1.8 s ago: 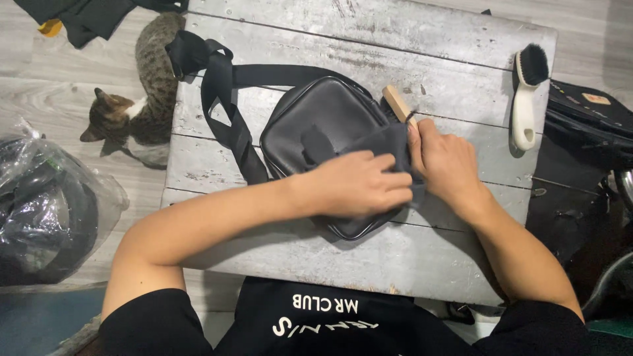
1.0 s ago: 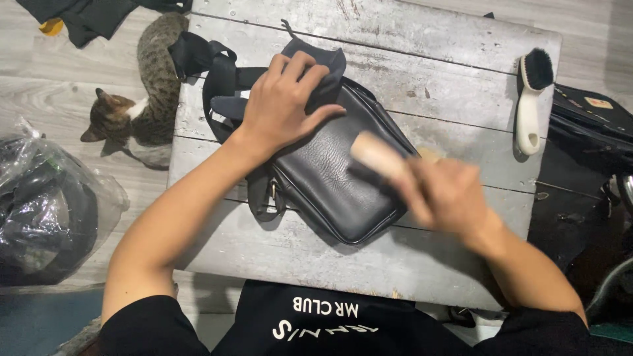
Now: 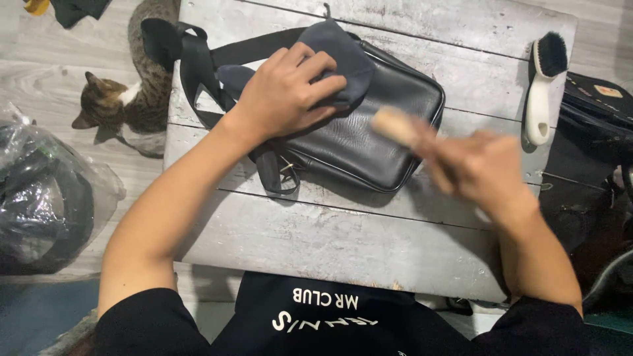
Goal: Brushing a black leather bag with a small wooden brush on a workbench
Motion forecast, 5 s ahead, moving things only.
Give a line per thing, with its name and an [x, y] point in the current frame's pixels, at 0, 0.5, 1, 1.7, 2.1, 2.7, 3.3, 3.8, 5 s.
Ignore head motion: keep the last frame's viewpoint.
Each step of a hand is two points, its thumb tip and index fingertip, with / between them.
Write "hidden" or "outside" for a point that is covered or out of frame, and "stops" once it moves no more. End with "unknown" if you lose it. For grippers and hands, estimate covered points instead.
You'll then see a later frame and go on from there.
black leather shoulder bag: [358, 119] [358, 118] [364, 118] [363, 117] [363, 117] [360, 115] [347, 120] [353, 121] [373, 95]
small wooden brush: [405, 132] [398, 118] [387, 149] [421, 124] [407, 143] [420, 86] [418, 83] [422, 164] [486, 51]
dark grey cloth: [334, 61] [334, 58] [335, 57] [336, 56] [336, 56] [337, 74] [338, 120] [221, 74] [242, 111]
left hand: [334, 104]/[338, 82] [340, 97]/[337, 81] [340, 95]/[337, 81] [337, 96]/[338, 81] [338, 96]/[338, 80] [368, 118]/[361, 120] [380, 153]/[369, 147] [248, 135]/[269, 88] [277, 29]/[271, 47]
right hand: [427, 147]/[416, 125] [412, 133]/[405, 110] [410, 161]/[397, 140] [434, 144]/[429, 117] [424, 166]/[418, 138] [433, 110]/[437, 83] [428, 107]/[440, 71] [407, 206]/[433, 152] [467, 69]/[469, 93]

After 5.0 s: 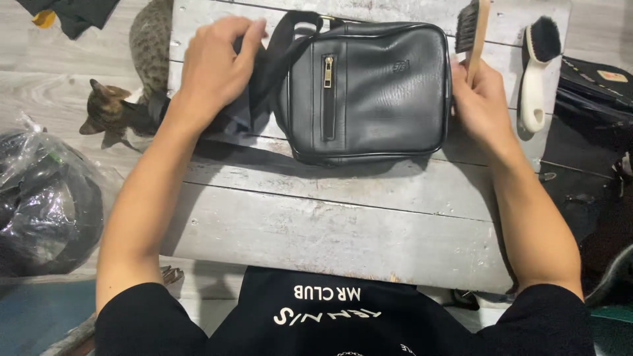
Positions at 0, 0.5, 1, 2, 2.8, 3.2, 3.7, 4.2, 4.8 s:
small wooden brush: [476, 42] [458, 60] [463, 59] [380, 122] [364, 131] [365, 132] [382, 125] [416, 95] [390, 99]
dark grey cloth: [235, 111] [221, 86] [243, 70] [296, 30] stops
left hand: [264, 29]/[260, 48] [220, 28]/[221, 22] unknown
right hand: [458, 61]/[461, 85] [423, 94]/[463, 101] [425, 95]/[467, 104] [402, 134]/[395, 111] [391, 138]/[381, 115] [389, 140]/[383, 117] [404, 137]/[394, 119] [424, 121]/[418, 99] [403, 116]/[401, 91]

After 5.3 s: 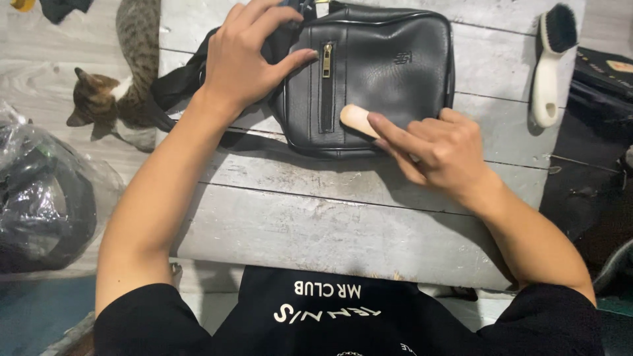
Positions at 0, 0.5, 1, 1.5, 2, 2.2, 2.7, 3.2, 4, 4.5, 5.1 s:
small wooden brush: [366, 124] [398, 103] [426, 84] [429, 80] [402, 118] [430, 100] [414, 100] [381, 122] [398, 98] [370, 135] [424, 68]
left hand: [315, 51]/[297, 21] [316, 52]/[298, 21] [316, 53]/[298, 22] [314, 51]/[298, 22] [313, 48]/[297, 21] [311, 49]/[297, 23] [311, 48]/[297, 20] [309, 50]/[298, 23] [313, 60]/[304, 35] stops
right hand: [386, 137]/[376, 113] [416, 129]/[407, 114] [434, 108]/[434, 84] [434, 110]/[431, 87] [426, 132]/[419, 105] [442, 129]/[434, 104] [431, 124]/[426, 95] [404, 139]/[393, 117] [418, 114]/[412, 87] [395, 148]/[381, 126] [432, 99]/[426, 75]

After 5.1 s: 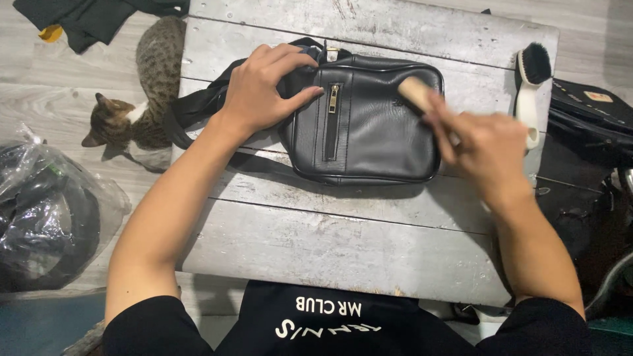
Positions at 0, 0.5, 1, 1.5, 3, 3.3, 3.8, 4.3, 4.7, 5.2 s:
small wooden brush: [420, 97] [420, 90] [375, 111] [415, 72] [401, 83] [387, 104] [372, 107] [367, 99] [366, 92] [364, 85]
right hand: [428, 124]/[422, 103] [412, 123]/[416, 91] [399, 114]/[383, 99] [419, 97]/[415, 76] [406, 111]/[399, 86] [398, 130]/[391, 102] [383, 132]/[377, 106] [379, 119]/[370, 95] [384, 108]/[369, 89] [388, 101]/[366, 86]

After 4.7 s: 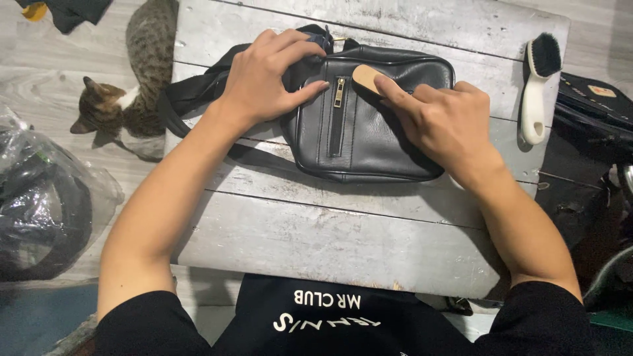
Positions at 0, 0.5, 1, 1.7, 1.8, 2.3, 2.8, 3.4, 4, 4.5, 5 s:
small wooden brush: [373, 82] [370, 74] [384, 85] [369, 160] [381, 132] [391, 103] [390, 105] [393, 134] [377, 118] [389, 93] [383, 138]
right hand: [391, 99]/[377, 79] [395, 92]/[373, 75] [397, 114]/[387, 85] [403, 174]/[376, 148] [403, 155]/[385, 127] [406, 130]/[396, 99] [407, 136]/[395, 104] [421, 157]/[397, 122] [395, 141]/[384, 112] [397, 134]/[407, 82] outside

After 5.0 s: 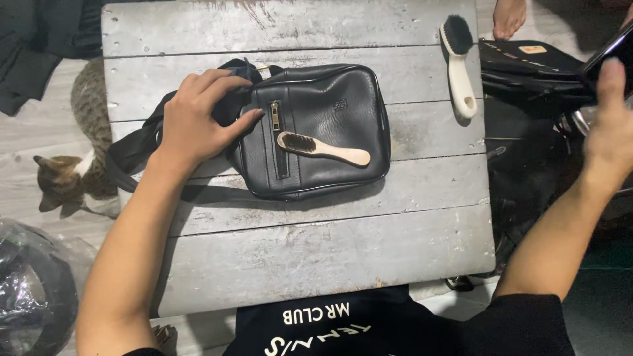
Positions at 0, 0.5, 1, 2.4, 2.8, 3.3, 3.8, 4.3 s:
small wooden brush: [322, 148] [322, 148] [322, 148] [315, 148] [338, 118] [326, 128] [312, 156] [314, 137]
left hand: [260, 110]/[247, 86] [262, 111]/[249, 87] [262, 108]/[251, 85] [261, 113]/[249, 87] [262, 111]/[249, 87] [259, 105]/[247, 84] [246, 92]/[239, 78] [249, 87]/[242, 72]
right hand: [614, 59]/[603, 62] [614, 46]/[603, 61] [625, 67]/[627, 59] [325, 157]/[334, 143] [366, 120]/[352, 109] [362, 143]/[331, 127] [339, 161]/[320, 144] [338, 145]/[321, 131]

